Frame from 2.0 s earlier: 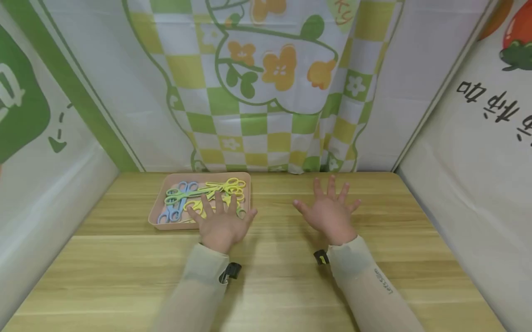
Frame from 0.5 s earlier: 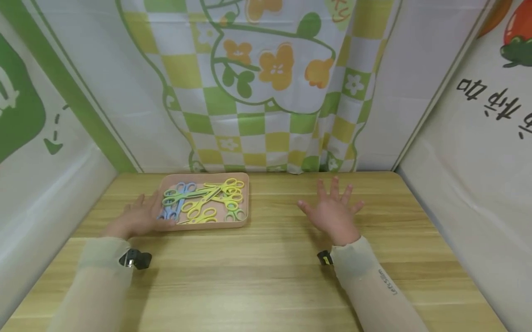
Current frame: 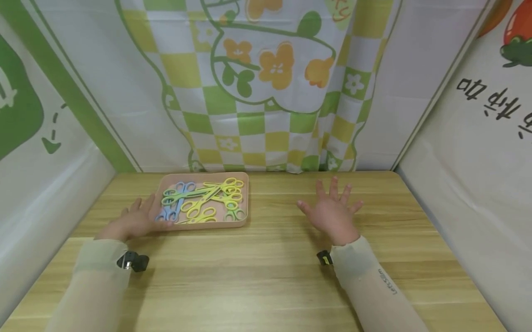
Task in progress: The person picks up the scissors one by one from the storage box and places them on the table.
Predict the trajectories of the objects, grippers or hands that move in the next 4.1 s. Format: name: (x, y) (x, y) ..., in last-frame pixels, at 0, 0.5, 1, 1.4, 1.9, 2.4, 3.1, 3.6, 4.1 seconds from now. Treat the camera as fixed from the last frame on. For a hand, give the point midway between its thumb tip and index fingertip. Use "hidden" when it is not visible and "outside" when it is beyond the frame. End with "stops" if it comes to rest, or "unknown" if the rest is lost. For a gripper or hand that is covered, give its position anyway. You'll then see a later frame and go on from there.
pink plastic tray: (199, 200) (199, 200) (201, 200) (204, 200) (219, 200) (228, 200) (241, 201) stops
left hand: (162, 205) (163, 206) (164, 206) (168, 204) (182, 204) (189, 205) (202, 208) stops

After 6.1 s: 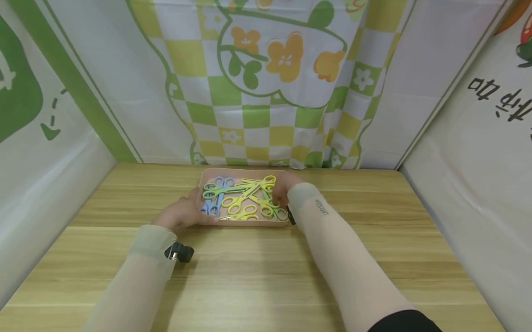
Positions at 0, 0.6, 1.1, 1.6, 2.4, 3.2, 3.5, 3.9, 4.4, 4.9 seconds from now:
yellow scissors: (265, 196) (267, 198) (274, 191) (297, 183) (333, 186) (350, 207) (349, 207) (351, 207) (377, 210) (392, 210)
right hand: (274, 201) (279, 195) (284, 193) (298, 193) (331, 198) (359, 209) (345, 208) (340, 210) (365, 211) (378, 211)

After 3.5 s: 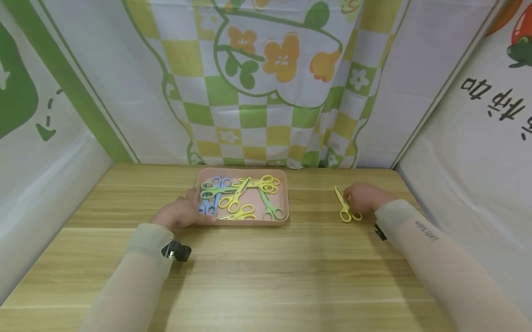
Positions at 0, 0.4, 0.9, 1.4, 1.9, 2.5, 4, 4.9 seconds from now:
yellow scissors: (346, 206) (347, 205) (373, 208) (387, 208) stops
right hand: (342, 207) (337, 210) (361, 210) (374, 210) (375, 210) (370, 197) (277, 189) (276, 209)

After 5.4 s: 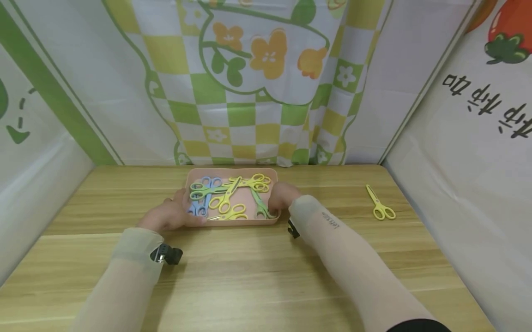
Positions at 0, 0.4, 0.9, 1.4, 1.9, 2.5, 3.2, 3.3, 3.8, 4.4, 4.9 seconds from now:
light green scissors: (261, 206) (263, 205) (258, 206) (262, 204) (268, 199) (283, 190) (323, 192) (327, 194) (354, 202) stops
right hand: (270, 207) (272, 202) (268, 210) (272, 204) (275, 200) (283, 195) (327, 199) (333, 199) (357, 200) (352, 201) (344, 208)

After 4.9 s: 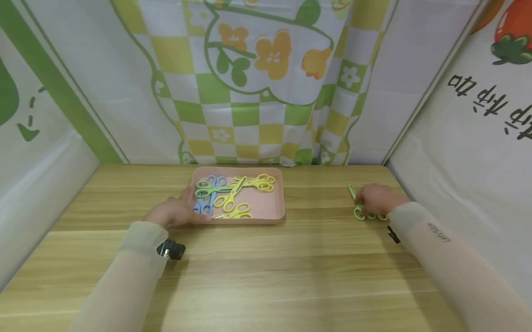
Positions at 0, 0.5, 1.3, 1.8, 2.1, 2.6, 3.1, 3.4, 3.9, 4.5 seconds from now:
right hand: (347, 208) (349, 208) (329, 196) (300, 189) (275, 185) (235, 187) (225, 196) (224, 201) (227, 203) (236, 198)

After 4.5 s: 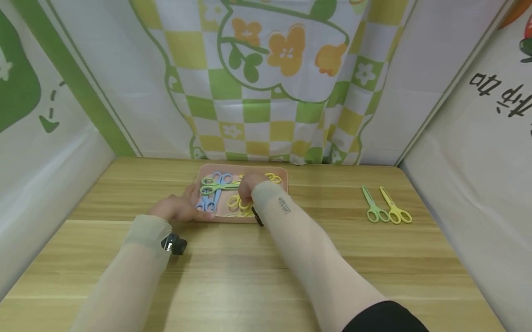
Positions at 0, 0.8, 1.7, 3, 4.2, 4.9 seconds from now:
yellow scissors: (239, 199) (264, 187) (326, 177) (341, 205) (353, 207) (351, 197)
right hand: (244, 195) (255, 187) (320, 181) (331, 204) (340, 202) (282, 198)

